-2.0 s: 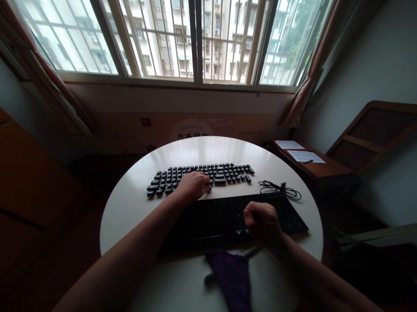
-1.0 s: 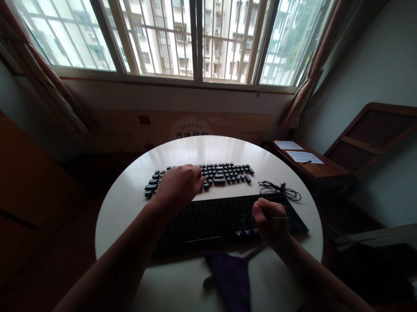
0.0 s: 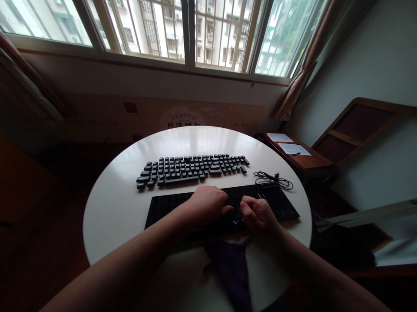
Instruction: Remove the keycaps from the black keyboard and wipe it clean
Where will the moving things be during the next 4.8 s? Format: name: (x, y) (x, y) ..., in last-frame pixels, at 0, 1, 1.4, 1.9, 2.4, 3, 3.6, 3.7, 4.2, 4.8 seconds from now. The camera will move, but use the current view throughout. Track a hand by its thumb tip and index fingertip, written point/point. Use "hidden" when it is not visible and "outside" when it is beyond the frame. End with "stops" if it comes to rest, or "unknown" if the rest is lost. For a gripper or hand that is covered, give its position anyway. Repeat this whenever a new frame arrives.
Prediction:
wire keycap puller: (251, 206) (262, 205) (264, 206) (265, 187) (226, 161) hidden hidden hidden hidden (262, 172)
small black keycap: (235, 223) (237, 211) (240, 201) (225, 181) (204, 163) (210, 175) stops
left hand: (230, 209)/(220, 209) (229, 209)/(218, 209) (234, 207)/(238, 201) (225, 187)/(227, 181) (206, 166)/(201, 163) (199, 186)/(194, 187) (197, 206)/(191, 206) (197, 207)/(190, 206) (196, 208)/(189, 208) (198, 206)/(192, 204)
right hand: (239, 204)/(248, 218) (253, 193)/(256, 208) (252, 195)/(252, 207) (263, 180)/(253, 188) (208, 165)/(206, 164) (214, 177)/(209, 176) (211, 180)/(209, 180) (211, 179)/(209, 179) (211, 178)/(208, 178) (263, 156)/(239, 172)

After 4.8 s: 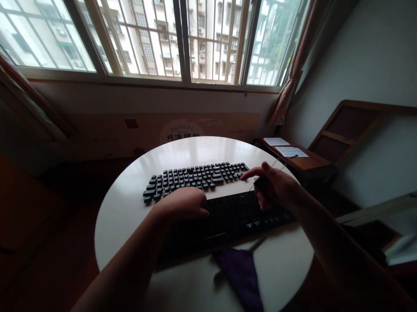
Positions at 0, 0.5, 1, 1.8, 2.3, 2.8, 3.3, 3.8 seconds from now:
wire keycap puller: (263, 178) (264, 211) (263, 210) (271, 213) (239, 174) hidden hidden hidden
small black keycap: (249, 226) (249, 226) (249, 226) (255, 222) (227, 188) (213, 179) (218, 177) (222, 186)
left hand: (206, 215)/(199, 213) (220, 226)/(212, 222) (223, 232)/(216, 228) (223, 233)/(216, 229) (229, 191)/(227, 189) (215, 178)/(207, 182) (218, 181)/(213, 185) (219, 203)/(205, 212)
right hand: (262, 164)/(242, 179) (256, 201)/(260, 215) (252, 205)/(258, 220) (266, 201)/(267, 216) (226, 173)/(232, 187) (225, 163)/(221, 169) (218, 182)/(216, 180) (224, 187)/(220, 187)

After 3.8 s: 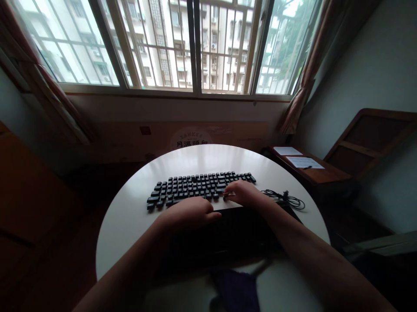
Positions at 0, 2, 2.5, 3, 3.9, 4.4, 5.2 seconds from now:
wire keycap puller: hidden hidden hidden (350, 218) (276, 226) (280, 232) (232, 180)
small black keycap: (263, 242) (263, 242) (263, 242) (263, 242) (263, 242) (263, 242) (219, 193)
left hand: (220, 216)/(206, 225) (224, 229)/(202, 231) (224, 228)/(202, 231) (222, 225)/(201, 228) (219, 233)/(206, 233) (219, 232)/(206, 233) (224, 199)/(219, 199)

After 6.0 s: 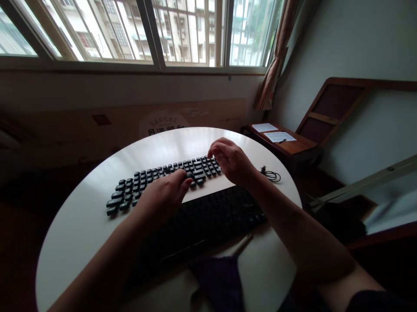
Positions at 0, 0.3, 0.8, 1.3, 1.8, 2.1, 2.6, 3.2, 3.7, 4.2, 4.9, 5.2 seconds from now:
wire keycap puller: hidden hidden hidden hidden hidden hidden hidden (281, 200) (265, 203) (265, 212) (272, 212) (277, 210)
small black keycap: (190, 179) (193, 177) (205, 170) (211, 181) (207, 181) (207, 180) (209, 179) (213, 176) stops
left hand: (190, 181)/(182, 189) (191, 181)/(185, 188) (194, 185)/(187, 193) (201, 209)/(190, 218) (202, 209)/(189, 220) (202, 210)/(189, 219) (202, 211)/(186, 221) (203, 211)/(186, 220) (202, 212)/(186, 219) (201, 213)/(186, 220) stops
right hand: (212, 149)/(209, 160) (200, 179)/(195, 178) (206, 178)/(202, 175) (214, 185)/(210, 182) (210, 184)/(206, 182) (210, 183)/(206, 181) (207, 167)/(207, 171) (265, 196)/(264, 205) (255, 191)/(260, 206) (255, 203)/(259, 220) (264, 201)/(265, 217) (269, 197)/(270, 212)

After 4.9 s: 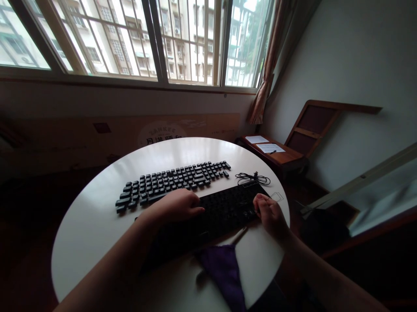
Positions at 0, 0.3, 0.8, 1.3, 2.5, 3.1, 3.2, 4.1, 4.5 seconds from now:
wire keycap puller: (263, 206) (267, 204) (248, 176) (218, 176) (220, 176) hidden hidden hidden (239, 165)
wide black keycap: (250, 216) (249, 212) (234, 188) (202, 180) (204, 181) (216, 180) (216, 180) (217, 177) (217, 176)
left hand: (202, 210)/(191, 215) (202, 211)/(191, 215) (208, 202)/(193, 208) (204, 186)/(200, 188) (204, 182)/(205, 190) (208, 196)/(199, 207) stops
right hand: (257, 197)/(258, 211) (260, 194)/(262, 207) (239, 171)/(242, 186) (207, 175)/(210, 185) (207, 183)/(202, 179) (218, 184)/(213, 183) (217, 184)/(212, 182) (215, 179)/(212, 178) (231, 150)/(220, 144)

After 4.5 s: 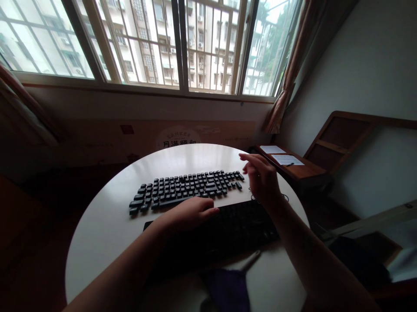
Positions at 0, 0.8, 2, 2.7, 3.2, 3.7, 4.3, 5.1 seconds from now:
wire keycap puller: (258, 179) (287, 215) (284, 220) (291, 223) (271, 194) (240, 187) (247, 188) (237, 195)
small black keycap: hidden (271, 230) (271, 230) (272, 229) (249, 206) (219, 190) (221, 188) (219, 194)
left hand: (220, 210)/(209, 218) (220, 210)/(208, 216) (221, 211)/(209, 217) (221, 212)/(209, 217) (221, 206)/(209, 217) (219, 197)/(214, 204) (219, 195)/(216, 202) (218, 195)/(222, 197)
right hand: (249, 162)/(238, 155) (284, 198)/(285, 216) (276, 202)/(281, 220) (290, 204)/(292, 224) (263, 180)/(266, 201) (236, 177)/(236, 197) (239, 181)/(240, 197) (220, 199)/(212, 193)

